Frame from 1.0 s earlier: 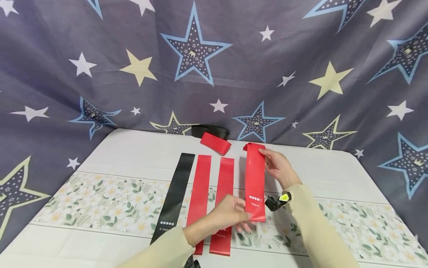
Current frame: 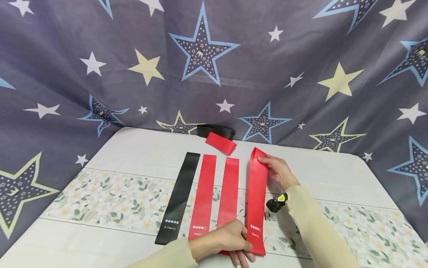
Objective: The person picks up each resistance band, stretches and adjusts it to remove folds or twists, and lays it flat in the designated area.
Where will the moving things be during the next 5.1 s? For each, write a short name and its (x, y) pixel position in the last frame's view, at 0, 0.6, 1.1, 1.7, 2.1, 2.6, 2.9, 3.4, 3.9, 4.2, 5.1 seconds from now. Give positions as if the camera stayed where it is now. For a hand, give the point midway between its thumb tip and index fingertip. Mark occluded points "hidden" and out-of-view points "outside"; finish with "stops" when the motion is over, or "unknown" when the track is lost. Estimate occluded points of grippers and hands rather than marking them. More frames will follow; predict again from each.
red resistance band: (257, 198) (254, 205) stops
red resistance band: (221, 144) (221, 144) (221, 144) (221, 144) (221, 144) (220, 144) (221, 141) (222, 137) (224, 132) (227, 129) (230, 145)
left hand: (249, 248) (248, 254) (247, 257) (241, 255) (233, 224) (214, 180) (213, 161) (213, 139) (218, 126) (220, 120) (222, 116)
right hand: (255, 157) (250, 159) (250, 158) (243, 151) (231, 146) (225, 147) (222, 140) (221, 135) (224, 131) (224, 132) (226, 152)

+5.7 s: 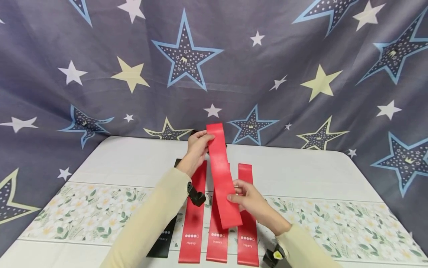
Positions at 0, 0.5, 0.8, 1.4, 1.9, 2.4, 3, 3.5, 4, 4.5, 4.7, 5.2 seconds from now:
red resistance band: (221, 174) (225, 180) (230, 181) (239, 174) (244, 173) (247, 173) (253, 173) (250, 189) (253, 197) (260, 206) (264, 207) (267, 209)
left hand: (209, 134) (205, 135) (202, 140) (194, 146) (196, 154) (201, 159) (204, 165) (211, 162) (224, 155) (242, 157) (248, 158) (255, 162)
right hand: (223, 193) (235, 210) (249, 206) (274, 188) (284, 178) (287, 176) (292, 179) (288, 195) (283, 226) (275, 243) (273, 246) (272, 246)

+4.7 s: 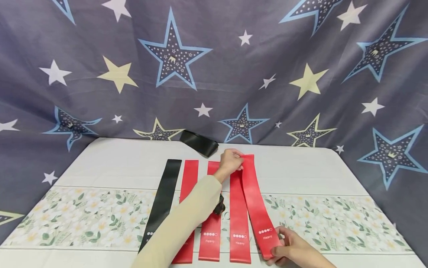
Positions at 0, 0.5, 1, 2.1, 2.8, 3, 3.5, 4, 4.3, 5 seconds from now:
left hand: (239, 157) (247, 161) (245, 165) (233, 158) (207, 159) (205, 159) (205, 155) (205, 150) stops
right hand: (265, 243) (264, 243) (263, 247) (274, 240) (272, 232) (271, 232) (271, 232) (272, 234) (271, 234) (254, 217)

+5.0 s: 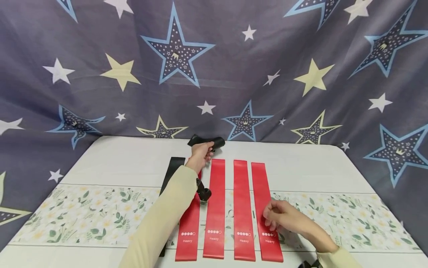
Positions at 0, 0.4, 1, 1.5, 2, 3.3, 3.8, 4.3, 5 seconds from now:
black resistance band: (207, 141) (214, 144) (215, 147) (219, 144) (224, 140) (225, 180) (232, 187) (234, 198) (263, 204)
left hand: (209, 145) (210, 143) (209, 142) (212, 138) (215, 131) (214, 149) (219, 151) (222, 150) (244, 153)
right hand: (259, 215) (247, 194) (230, 164) (220, 151) (220, 149) (225, 194) (231, 211) (238, 231) (270, 242)

